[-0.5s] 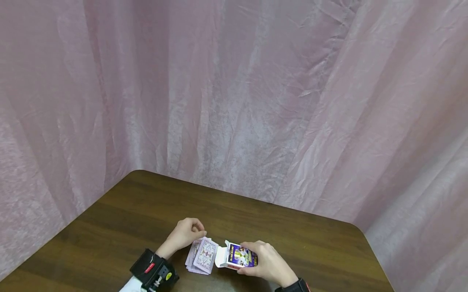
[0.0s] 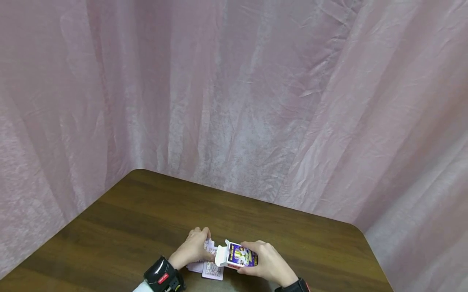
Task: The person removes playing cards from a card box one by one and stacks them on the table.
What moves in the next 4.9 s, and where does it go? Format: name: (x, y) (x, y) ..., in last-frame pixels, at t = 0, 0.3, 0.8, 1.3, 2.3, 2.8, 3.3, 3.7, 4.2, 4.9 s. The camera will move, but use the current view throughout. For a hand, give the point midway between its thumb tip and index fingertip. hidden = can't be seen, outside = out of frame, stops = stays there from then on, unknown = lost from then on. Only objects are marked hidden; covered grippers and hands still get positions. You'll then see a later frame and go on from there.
pink-backed playing card: (212, 268) (207, 259) (206, 257) (205, 262) (205, 262) (205, 262) (205, 262) hidden hidden hidden
pink-backed playing card: hidden hidden hidden hidden (223, 251) (217, 243) (206, 242) (201, 251) (203, 254) (201, 260)
left hand: (210, 248) (203, 243) (201, 244) (224, 250) (215, 253) (205, 239) (200, 231) (200, 237) (197, 240) (219, 246)

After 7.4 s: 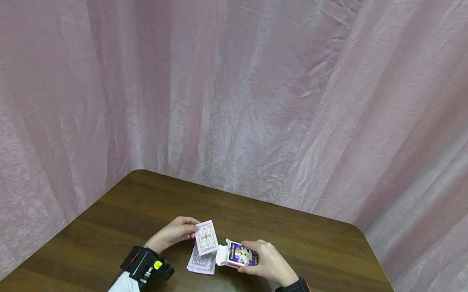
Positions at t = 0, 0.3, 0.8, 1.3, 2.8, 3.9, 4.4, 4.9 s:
pink-backed playing card: (206, 238) (201, 245) (201, 252) (203, 253) (203, 258) (203, 258) (203, 258) hidden
pink-backed playing card: hidden hidden hidden hidden (225, 248) (220, 240) (207, 240) (202, 249)
left hand: (199, 227) (198, 232) (197, 238) (197, 238) (222, 252) (206, 235) (200, 227) (198, 233)

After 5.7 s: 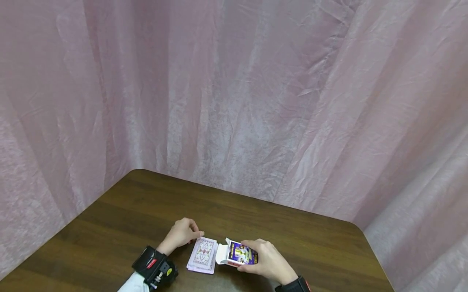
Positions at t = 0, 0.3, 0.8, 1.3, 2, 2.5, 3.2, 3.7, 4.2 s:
pink-backed playing card: hidden hidden hidden (223, 249) (221, 244) (220, 238) (204, 246) (202, 250) (200, 253)
left hand: (199, 234) (215, 237) (224, 251) (222, 252) (215, 244) (208, 235) (201, 231) (196, 239) (202, 236)

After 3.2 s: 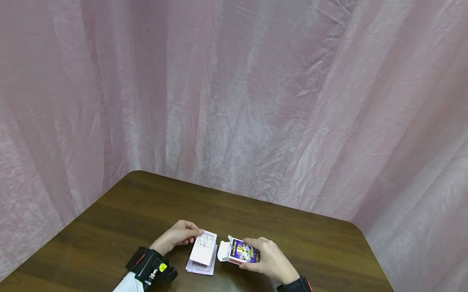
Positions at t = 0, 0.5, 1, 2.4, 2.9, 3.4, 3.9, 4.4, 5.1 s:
pink-backed playing card: (203, 247) (201, 252) (199, 255) (198, 258) (198, 258) (198, 258) hidden hidden hidden
pink-backed playing card: hidden hidden hidden (220, 247) (216, 242) (211, 238) (198, 250) (201, 250) (201, 260)
left hand: (200, 232) (196, 240) (202, 237) (217, 247) (205, 238) (201, 228) (197, 234) (195, 237) (218, 242)

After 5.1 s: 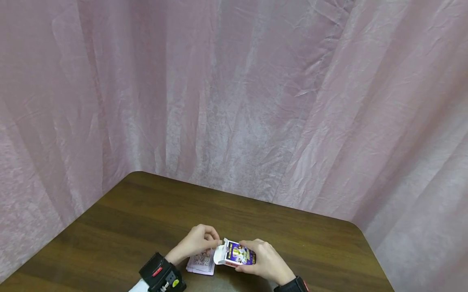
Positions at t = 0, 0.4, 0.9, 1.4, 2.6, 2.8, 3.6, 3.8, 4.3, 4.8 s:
pink-backed playing card: hidden hidden (219, 245) (214, 240) (199, 251) (200, 251) (201, 254) (200, 261) stops
left hand: (218, 242) (222, 251) (217, 244) (205, 237) (195, 242) (195, 243) (200, 238) (212, 240) (222, 255) (220, 255)

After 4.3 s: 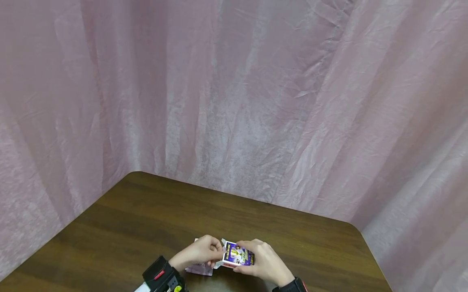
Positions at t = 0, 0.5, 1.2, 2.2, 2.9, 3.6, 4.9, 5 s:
pink-backed playing card: hidden (223, 250) (219, 244) (209, 241) (200, 253) (201, 255) (200, 267) (200, 267)
left hand: (221, 255) (220, 256) (211, 246) (202, 230) (196, 239) (194, 240) (221, 255) (220, 256)

